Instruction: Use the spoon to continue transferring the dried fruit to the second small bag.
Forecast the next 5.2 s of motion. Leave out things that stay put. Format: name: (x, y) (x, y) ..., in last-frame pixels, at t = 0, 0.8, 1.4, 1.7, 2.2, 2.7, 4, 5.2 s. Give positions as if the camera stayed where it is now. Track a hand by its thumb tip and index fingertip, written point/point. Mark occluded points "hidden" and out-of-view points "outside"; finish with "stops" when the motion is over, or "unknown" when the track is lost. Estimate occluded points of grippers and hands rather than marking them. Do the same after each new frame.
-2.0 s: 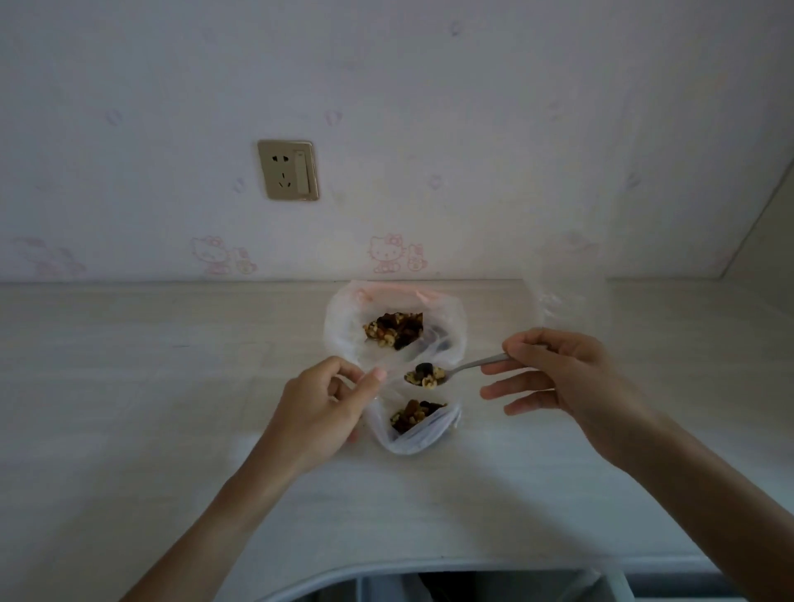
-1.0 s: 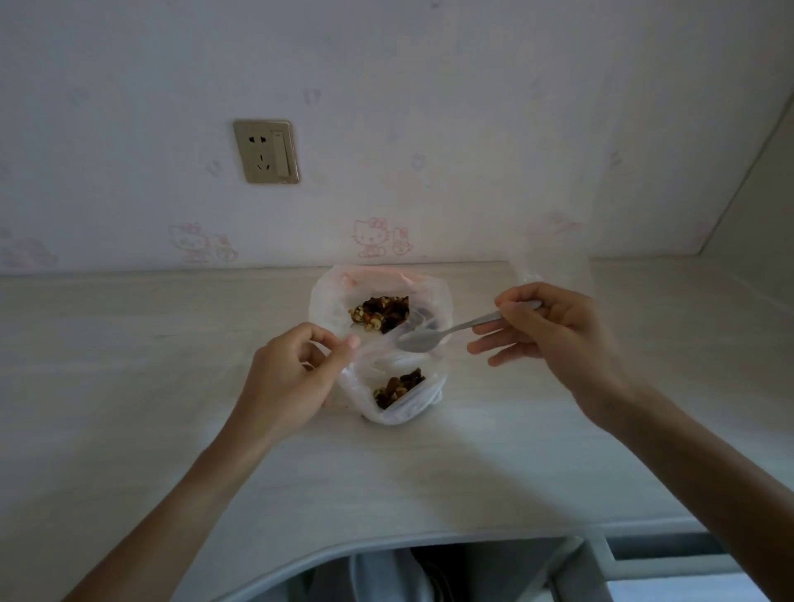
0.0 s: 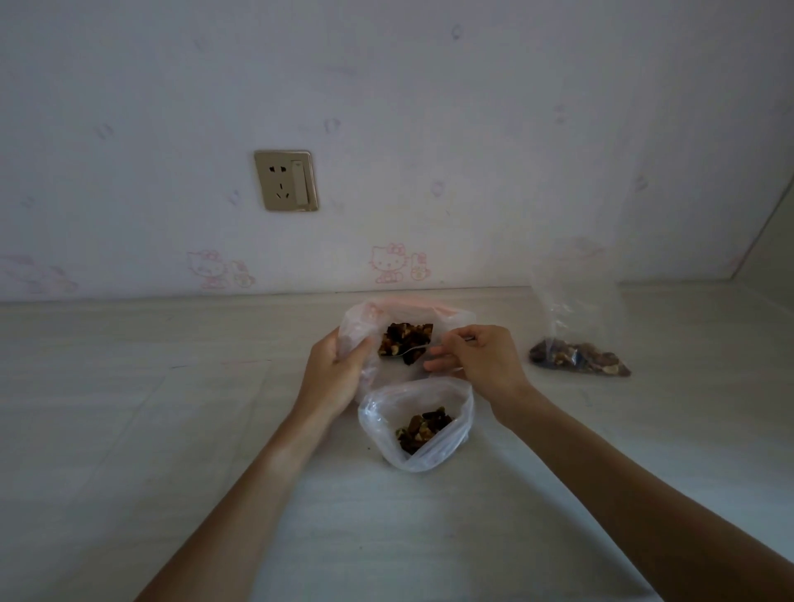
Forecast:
metal spoon: (431, 345) (436, 338) (460, 344) (462, 385) (461, 409) (456, 345) (423, 345) (490, 405)
left hand: (371, 338)/(374, 348) (360, 324)/(363, 320) (335, 342)/(325, 339) (387, 399)/(388, 417) (370, 405)/(377, 406) (348, 343)/(325, 356) (375, 342)/(370, 350) (377, 404)/(377, 415)
right hand: (448, 340)/(438, 349) (462, 332)/(452, 334) (495, 329)/(486, 339) (502, 362)/(493, 375) (489, 399)/(478, 396) (495, 336)/(482, 343) (447, 341)/(436, 345) (525, 384)/(517, 391)

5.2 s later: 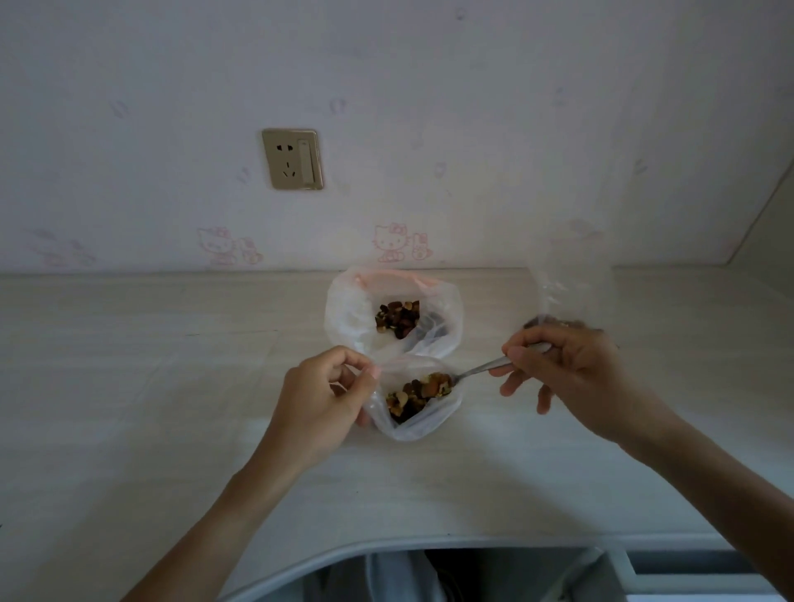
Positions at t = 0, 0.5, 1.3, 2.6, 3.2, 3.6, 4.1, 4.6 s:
metal spoon: (480, 369) (477, 384) (446, 326) (420, 316) (451, 292) (466, 347) (451, 360) (444, 311)
left hand: (376, 368)/(375, 377) (370, 361)/(372, 367) (351, 299)/(328, 312) (364, 321)/(370, 319) (342, 297)/(321, 291) (373, 358)/(365, 382) (369, 364)/(364, 374) (344, 299)/(322, 308)
right hand: (513, 350)/(505, 356) (504, 387)/(495, 386) (475, 314)/(465, 321) (442, 309)/(432, 314) (487, 282)/(480, 287) (503, 331)/(495, 338) (490, 355)/(472, 347) (475, 303)/(466, 308)

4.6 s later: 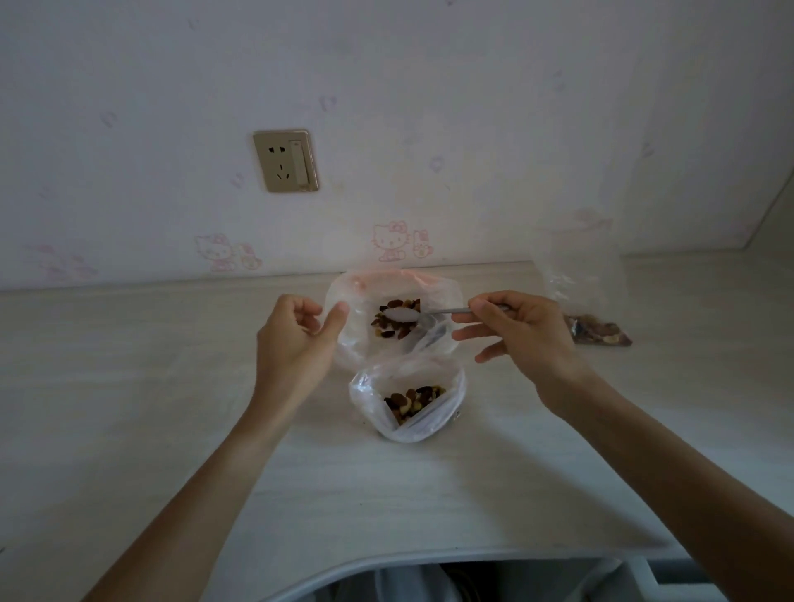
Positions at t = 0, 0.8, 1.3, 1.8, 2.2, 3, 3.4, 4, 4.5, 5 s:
metal spoon: (445, 312) (421, 316) (421, 314) (437, 302) (467, 321) (486, 359) (452, 322) (429, 320) stops
left hand: (342, 303)/(320, 313) (373, 294)/(353, 328) (367, 292)/(349, 322) (365, 289)/(342, 273) (354, 320)/(344, 342) (366, 366)/(370, 373) (347, 304)/(339, 305) (382, 262)/(373, 291) (382, 260)/(380, 286) (378, 254)/(384, 268)
right hand: (478, 302)/(468, 308) (444, 308)/(434, 315) (444, 308)/(436, 312) (471, 293)/(464, 297) (507, 305)/(495, 313) (526, 346)/(512, 344) (487, 310)/(476, 318) (438, 314)/(429, 327) (443, 309)/(431, 319) (448, 310)/(440, 314)

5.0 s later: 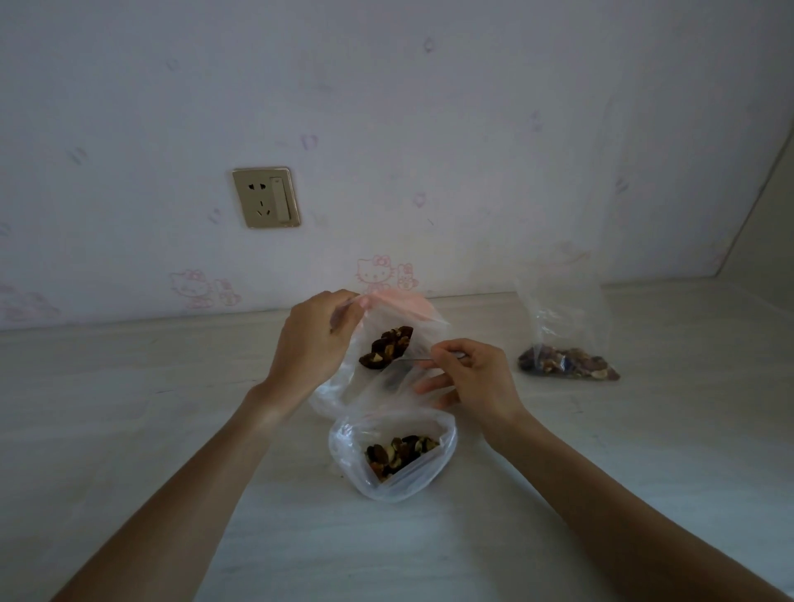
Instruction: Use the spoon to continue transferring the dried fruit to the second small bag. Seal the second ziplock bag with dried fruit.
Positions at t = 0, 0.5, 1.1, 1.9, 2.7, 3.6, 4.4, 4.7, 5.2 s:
metal spoon: (418, 360) (439, 346) (438, 426) (421, 369) (396, 385) (396, 385) hidden hidden hidden
small clear ziplock bag of dried fruit: (395, 454) (395, 454) (396, 449) (396, 451) (404, 461) (399, 444) (400, 423) (398, 423) (402, 412)
large plastic bag of dried fruit with rolled rim: (385, 349) (361, 382) stops
left hand: (363, 294)/(369, 307) (338, 324)/(333, 316) (351, 411)/(355, 426) (344, 415)/(353, 430) (362, 434)/(358, 460) (387, 418)/(366, 436) (356, 418)/(344, 410) (356, 404)/(354, 408) (353, 385)/(370, 386)
right hand: (436, 350)/(428, 354) (472, 332)/(463, 339) (476, 411)/(460, 404) (446, 360)/(440, 364) (445, 414)/(437, 454) (415, 398)/(414, 423) (448, 406)/(463, 420) (443, 406)/(450, 394) (453, 376)/(425, 382)

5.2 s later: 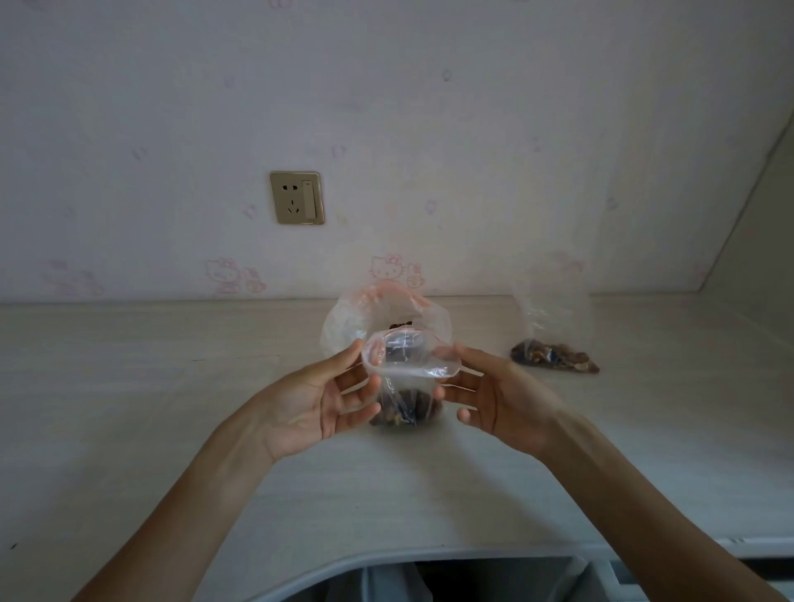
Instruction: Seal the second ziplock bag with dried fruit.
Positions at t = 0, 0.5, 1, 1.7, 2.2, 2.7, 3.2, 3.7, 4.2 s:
left hand: (371, 347)/(382, 355) (365, 352)/(365, 346) (381, 321)/(381, 346) (353, 340)/(353, 336) (365, 330)/(363, 337) (369, 351)/(360, 335) (345, 338)/(367, 318) (359, 290)/(358, 297) (429, 349)/(430, 322)
right hand: (451, 350)/(428, 356) (455, 352)/(450, 347) (455, 342)/(432, 347) (458, 339)/(432, 320) (445, 342)/(423, 350) (436, 346)/(436, 345) (455, 335)/(447, 326) (457, 301)/(456, 306) (466, 299)/(447, 283)

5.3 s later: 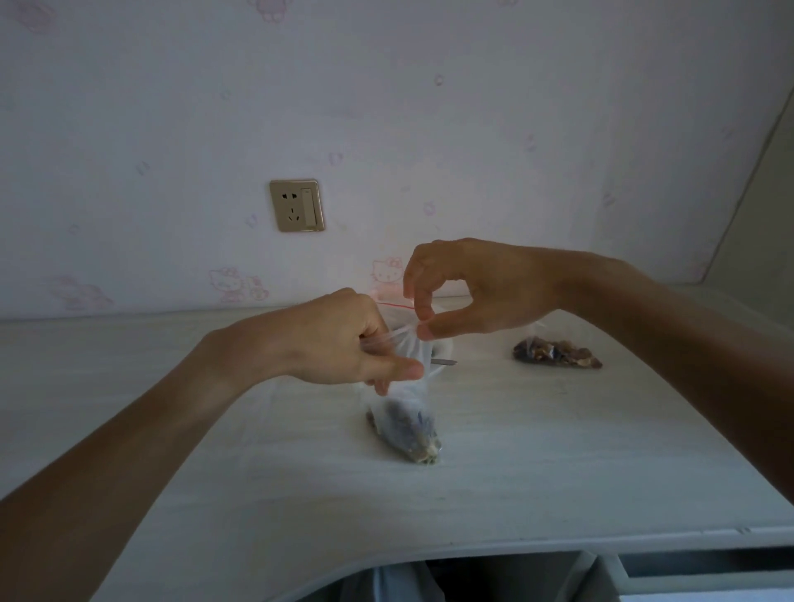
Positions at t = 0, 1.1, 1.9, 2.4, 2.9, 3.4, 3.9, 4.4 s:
small clear ziplock bag of dried fruit: (403, 391) (404, 381) (417, 378) (422, 381) (417, 377) (408, 370) (409, 364) (535, 321)
left hand: (425, 369)/(392, 390) (411, 344)/(374, 350) (416, 332)/(385, 333) (421, 361)/(387, 343) (403, 347)/(367, 316) (362, 319)/(349, 302) (376, 364)/(397, 379) (435, 406)/(440, 397)
right hand: (412, 332)/(419, 326) (429, 330)/(432, 317) (427, 336)/(425, 325) (439, 327)/(432, 319) (442, 340)/(460, 332) (446, 307)/(437, 281) (424, 389)/(424, 370) (547, 339)/(540, 352)

